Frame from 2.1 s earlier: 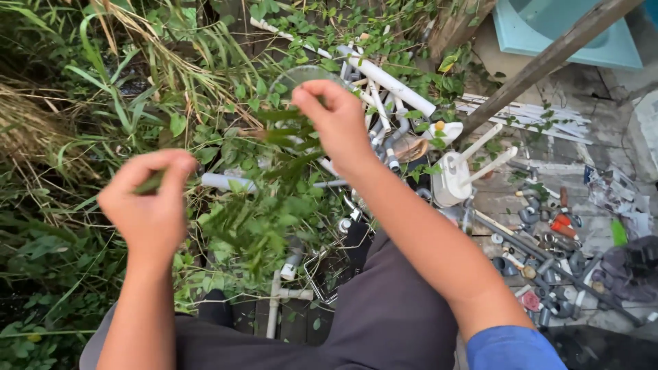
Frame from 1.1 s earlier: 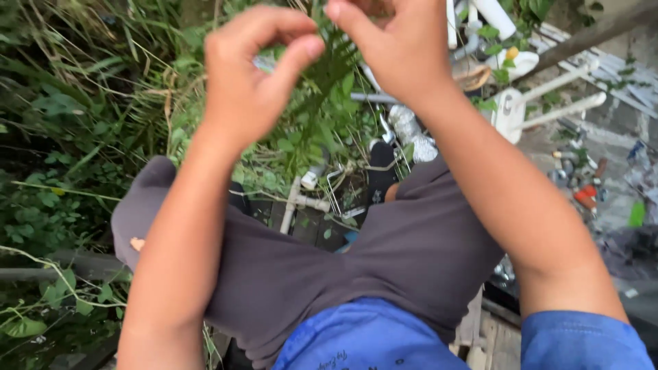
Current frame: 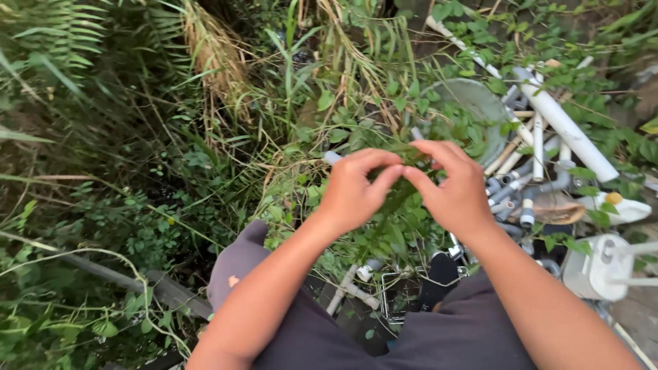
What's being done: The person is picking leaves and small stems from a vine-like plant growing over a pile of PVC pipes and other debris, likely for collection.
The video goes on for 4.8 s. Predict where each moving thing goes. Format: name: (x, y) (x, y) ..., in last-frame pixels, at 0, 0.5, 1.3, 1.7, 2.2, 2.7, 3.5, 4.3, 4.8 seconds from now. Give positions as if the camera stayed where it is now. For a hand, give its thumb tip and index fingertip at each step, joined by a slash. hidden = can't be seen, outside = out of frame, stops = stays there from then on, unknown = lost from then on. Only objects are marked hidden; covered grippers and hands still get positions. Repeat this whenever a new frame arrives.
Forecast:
green leafy fern frond: (396, 200) (384, 221) (407, 201) (419, 179) (395, 214) (401, 206) (399, 206) (403, 214) (400, 212)
left hand: (399, 166)/(403, 164) (395, 173)/(401, 170) (405, 173)/(413, 172) (367, 146)/(373, 125) (402, 173)/(399, 165) (401, 170)/(399, 171) (400, 169)/(394, 173) (405, 183)/(401, 186) (405, 182)/(403, 181)
right hand: (404, 169)/(413, 148) (407, 173)/(406, 169) (433, 143)/(433, 150) (443, 142)/(451, 138) (412, 171)/(415, 163) (420, 162)/(417, 157) (414, 174)/(414, 162) (411, 171)/(414, 172) (411, 169)/(413, 173)

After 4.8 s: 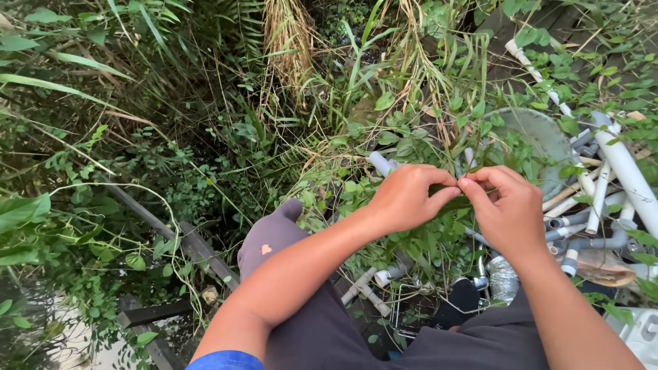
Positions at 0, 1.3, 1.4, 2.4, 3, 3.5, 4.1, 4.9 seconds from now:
green leafy fern frond: (444, 221) (444, 199) (442, 203) (435, 212) (442, 207) (462, 202) (441, 185) (449, 189)
left hand: (458, 191)/(456, 191) (444, 165)/(441, 162) (449, 173)/(450, 168) (441, 168)/(442, 164) (425, 154)/(421, 155) (446, 153)/(441, 156) (452, 141)/(445, 139) (459, 171)/(462, 164)
right hand: (466, 181)/(467, 185) (467, 169)/(467, 166) (465, 170)/(464, 167) (441, 171)/(441, 156) (458, 169)/(458, 176) (483, 155)/(473, 155) (514, 161)/(561, 117) (466, 161)/(467, 160)

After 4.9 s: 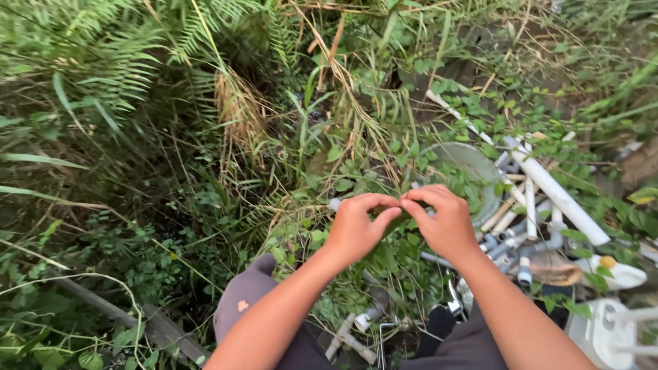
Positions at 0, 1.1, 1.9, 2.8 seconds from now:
green leafy fern frond: (396, 228) (407, 225) (386, 244) (357, 227)
left hand: (400, 211)/(401, 205) (405, 224)/(402, 224) (394, 211)/(391, 202) (336, 179)/(335, 179)
right hand: (404, 201)/(405, 200) (425, 188)/(419, 192) (395, 212)/(390, 208) (458, 195)/(465, 169)

